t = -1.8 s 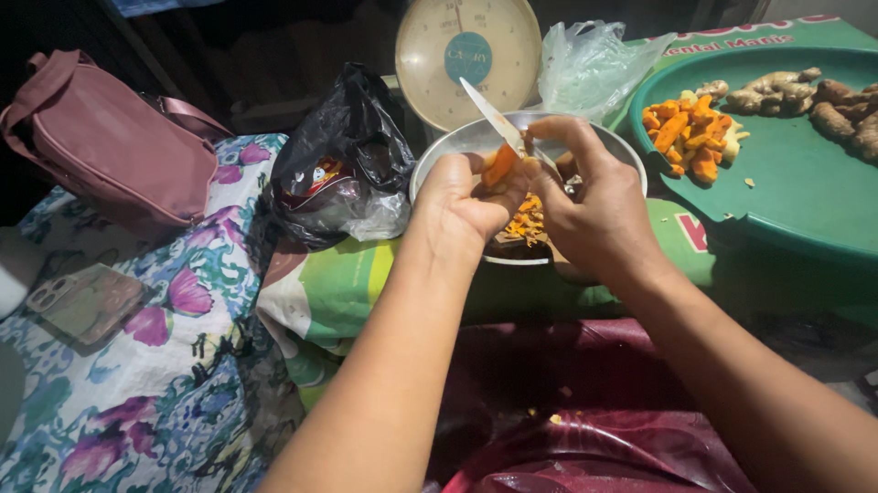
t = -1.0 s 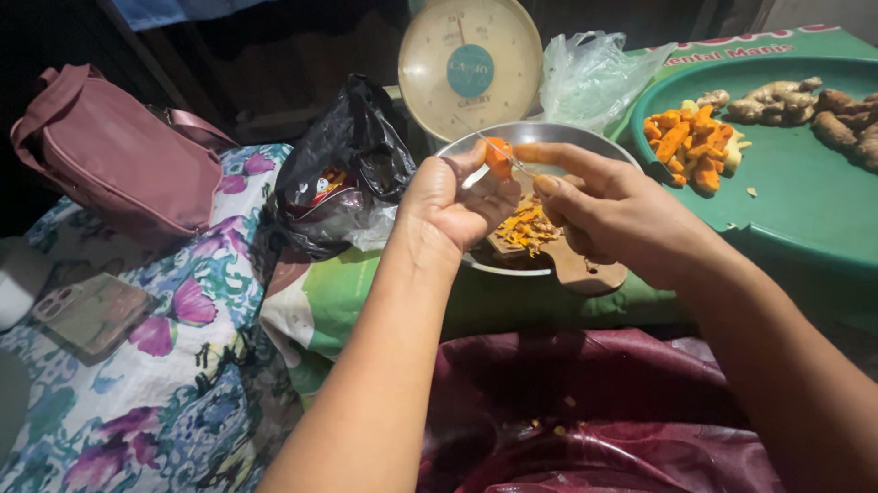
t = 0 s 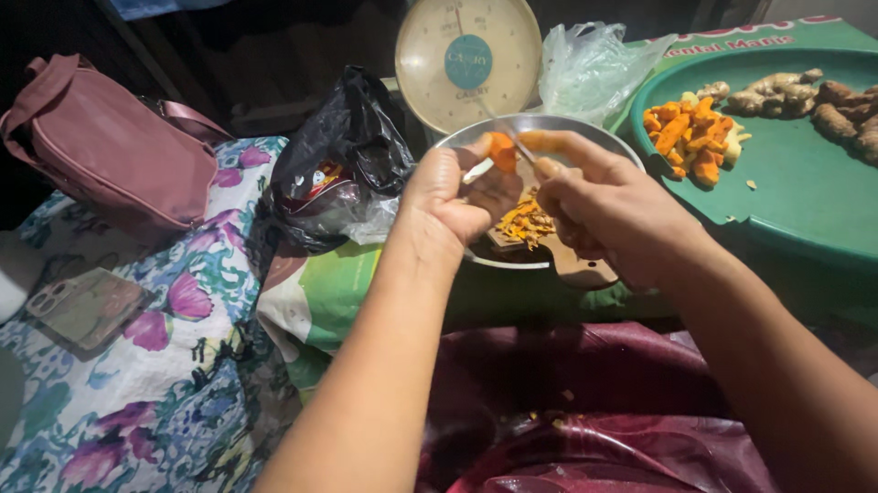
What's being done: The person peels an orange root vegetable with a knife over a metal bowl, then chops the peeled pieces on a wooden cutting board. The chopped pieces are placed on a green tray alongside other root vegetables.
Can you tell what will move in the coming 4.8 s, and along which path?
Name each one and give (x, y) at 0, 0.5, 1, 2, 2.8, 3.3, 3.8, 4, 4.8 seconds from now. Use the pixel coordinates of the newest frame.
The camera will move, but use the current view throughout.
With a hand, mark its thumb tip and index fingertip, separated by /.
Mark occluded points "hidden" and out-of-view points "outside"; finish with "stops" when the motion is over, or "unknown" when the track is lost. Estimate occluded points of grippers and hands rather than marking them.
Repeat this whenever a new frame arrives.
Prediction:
small kitchen knife: (530, 157) (570, 168) (528, 156) (538, 168) (572, 160) (535, 157) (545, 146) (582, 162) (543, 148)
orange turmeric root: (502, 152) (513, 154) (510, 150) (506, 163) (512, 162) (512, 167) (525, 172) (519, 164) (521, 181)
left hand: (486, 137)/(497, 140) (492, 139)/(502, 138) (493, 127)/(510, 139) (498, 145)/(512, 133) (496, 144)/(513, 139) (499, 152)/(516, 142) (521, 148)/(532, 139) (509, 150)/(527, 130) (521, 159)/(531, 144)
right hand: (547, 183)/(525, 150) (575, 148)/(546, 137) (539, 170)/(524, 143) (556, 182)/(525, 145) (578, 154)/(557, 157) (543, 172)/(526, 140) (552, 151)/(539, 139) (590, 144)/(573, 166) (552, 166)/(543, 144)

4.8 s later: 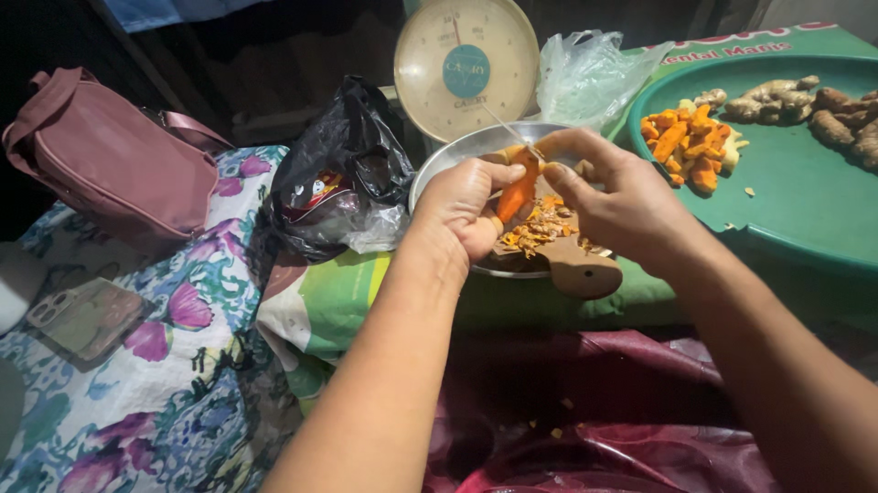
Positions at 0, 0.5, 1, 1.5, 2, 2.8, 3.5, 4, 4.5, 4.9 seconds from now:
small kitchen knife: (539, 157) (561, 161) (538, 167) (548, 160) (589, 180) (558, 146) (539, 162) (524, 160) (564, 165) (525, 175)
orange turmeric root: (519, 189) (521, 185) (516, 194) (526, 182) (516, 174) (516, 170) (509, 165) (506, 146) (509, 167) (495, 162)
left hand: (518, 167)/(528, 153) (523, 166)/(533, 151) (524, 174)/(528, 161) (533, 181)/(538, 155) (519, 153)/(525, 135) (513, 147)/(530, 137) (506, 162)/(519, 144) (512, 162)/(519, 151) (492, 148)/(500, 152) (478, 149)/(483, 146)
right hand: (548, 175)/(539, 153) (568, 164)/(544, 151) (540, 180)/(543, 155) (555, 169)/(543, 168) (595, 157)/(582, 179) (570, 166)/(543, 135) (546, 175)/(527, 140) (530, 176)/(519, 138) (566, 164)/(547, 154) (543, 190)/(515, 165)

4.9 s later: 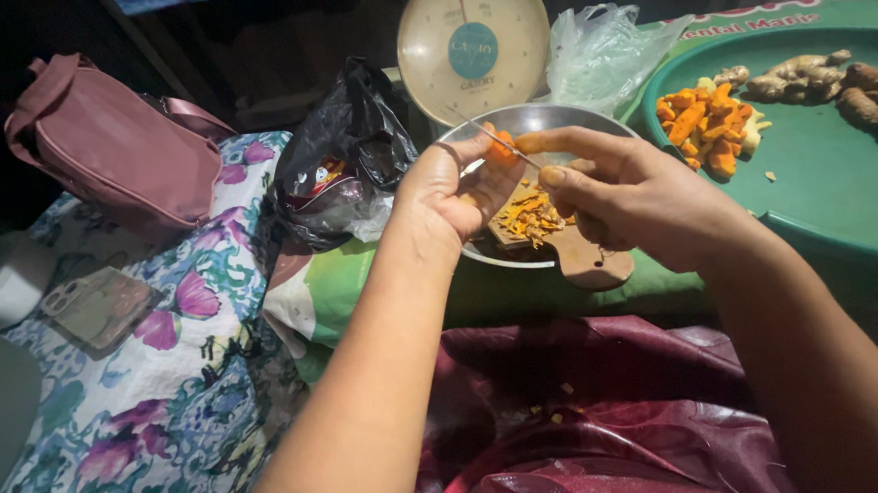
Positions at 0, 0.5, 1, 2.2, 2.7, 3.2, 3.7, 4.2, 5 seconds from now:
small kitchen knife: (532, 164) (524, 159) (596, 124) (551, 128) (531, 114) (568, 121) (546, 104) (567, 94) (710, 149)
orange turmeric root: (501, 149) (503, 149) (511, 137) (506, 117) (497, 109) (494, 88) (491, 69) (521, 75) (683, 135)
left hand: (483, 136)/(488, 132) (491, 136)/(495, 132) (484, 132)/(502, 122) (508, 122)/(513, 106) (501, 107)/(513, 97) (479, 93)/(492, 85) (483, 79)/(485, 63) (509, 81)/(513, 76) (583, 226)/(565, 193)
right hand: (551, 179)/(522, 153) (529, 172)/(529, 152) (596, 118)/(567, 146) (560, 139)/(538, 113) (533, 125)/(516, 106) (583, 104)/(569, 131) (563, 122)/(533, 93) (580, 86)/(557, 66) (685, 132)/(679, 145)

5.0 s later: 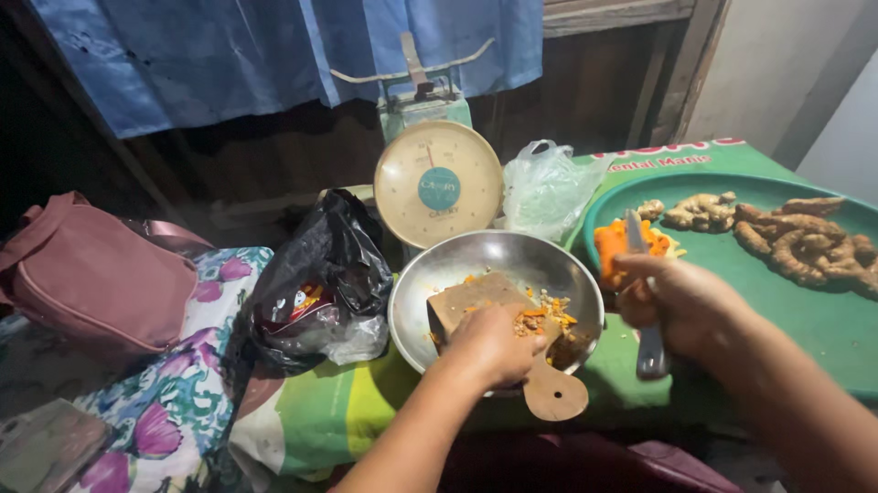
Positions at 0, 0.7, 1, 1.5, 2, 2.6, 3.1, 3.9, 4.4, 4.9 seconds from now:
small kitchen knife: (641, 274) (718, 274) (583, 347) (568, 323) (550, 294) (638, 290) (734, 298) (716, 283) (641, 314) (575, 341)
orange turmeric root: (619, 276) (692, 290) (676, 287) stops
wooden cutting board: (503, 318) (504, 329) (505, 327) (508, 275) (487, 253) (542, 275) (685, 260) (673, 278) stops
left hand: (544, 345)/(526, 311) (457, 322)/(445, 305) (467, 325)/(437, 314) (466, 296)/(468, 309) (490, 248)/(491, 236) (476, 266)/(493, 291) (490, 315)/(477, 287) (493, 320)/(486, 323) (468, 339)/(467, 312) (430, 354)/(399, 333)
right hand: (619, 259)/(616, 269) (685, 266)/(683, 271) (553, 361)/(562, 361) (559, 347)/(566, 322) (539, 337)/(544, 323) (601, 296)/(595, 309) (706, 276)/(696, 291) (704, 305)/(704, 290) (549, 350)/(559, 312) (562, 363)/(566, 365)

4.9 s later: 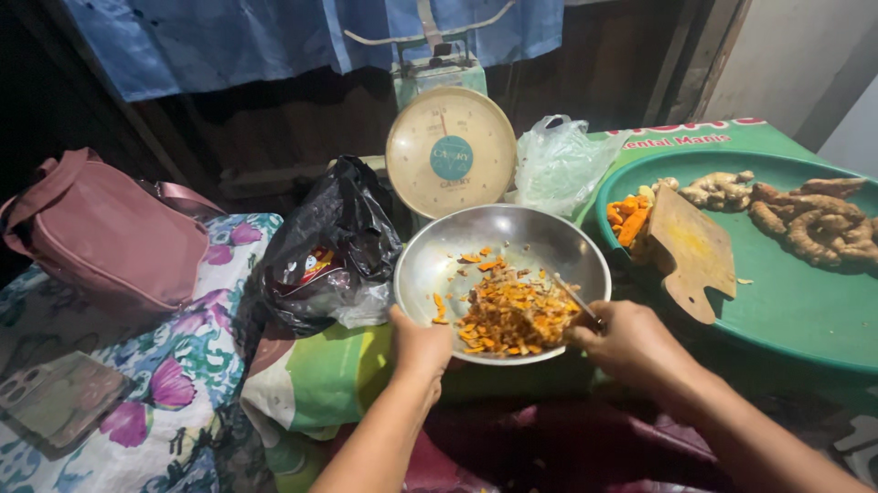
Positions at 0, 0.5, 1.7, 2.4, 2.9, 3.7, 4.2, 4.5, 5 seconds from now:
small kitchen knife: (587, 312) (731, 282) (731, 309) (825, 278) outside (588, 276) (562, 283) (565, 307) (549, 295)
wooden cutting board: (691, 249) (691, 249) (667, 258) (727, 256) (777, 285) (510, 279) (479, 281) (471, 272) (435, 257)
metal bowl: (502, 283) (505, 294) (479, 284) (517, 238) (472, 289) (488, 294) stops
left hand: (442, 321)/(411, 300) (429, 319)/(385, 286) (389, 327)/(394, 296) (439, 283)/(423, 258) (404, 328)/(397, 303) (459, 265)/(474, 256) (438, 265)/(443, 249) (430, 257)/(437, 242) (416, 244)/(408, 236)
right hand: (573, 334)/(576, 336) (711, 346)/(731, 317) (696, 303)/(700, 315) (789, 265)/(792, 282) (817, 302)/(811, 324) (562, 261)/(561, 280) (536, 259)/(536, 296) (520, 296)/(525, 304) (511, 280)/(516, 307)

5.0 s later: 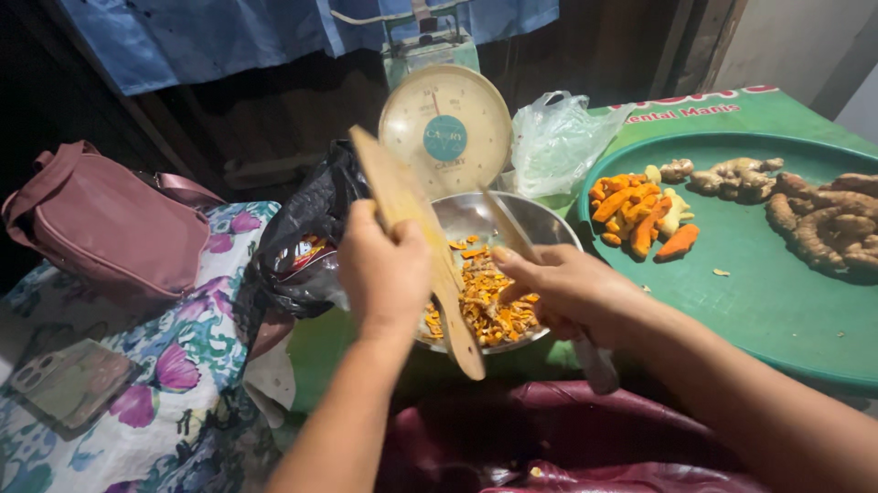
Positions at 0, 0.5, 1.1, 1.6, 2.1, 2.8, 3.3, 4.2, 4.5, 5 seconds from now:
small kitchen knife: (539, 271) (583, 280) (589, 283) (712, 234) (697, 311) (480, 399) (753, 233) outside outside hidden
wooden cutting board: (416, 233) (496, 228) (510, 278) (856, 210) stops
metal bowl: (479, 273) (479, 273) (485, 267) (521, 237) (496, 193) (555, 182) (567, 190) (850, 193) (865, 203) (834, 199)
round green tray: (759, 252) (759, 252) (759, 252) (759, 252) (783, 250) (616, 338) (617, 321) stops
left hand: (401, 222)/(393, 215) (401, 267)/(349, 255) (419, 316)/(419, 296) (438, 286)/(436, 268) (417, 250)/(420, 236) (463, 231)/(463, 217) (468, 234)/(461, 221) (636, 257)/(621, 249) (649, 258)/(639, 249) (661, 258)/(644, 248)
right hand: (500, 257)/(507, 284) (539, 285)/(557, 301) (547, 292)/(542, 311) (661, 257)/(679, 267) (712, 363)/(692, 322) (503, 438)/(488, 402) (735, 181)/(705, 220) outside outside outside

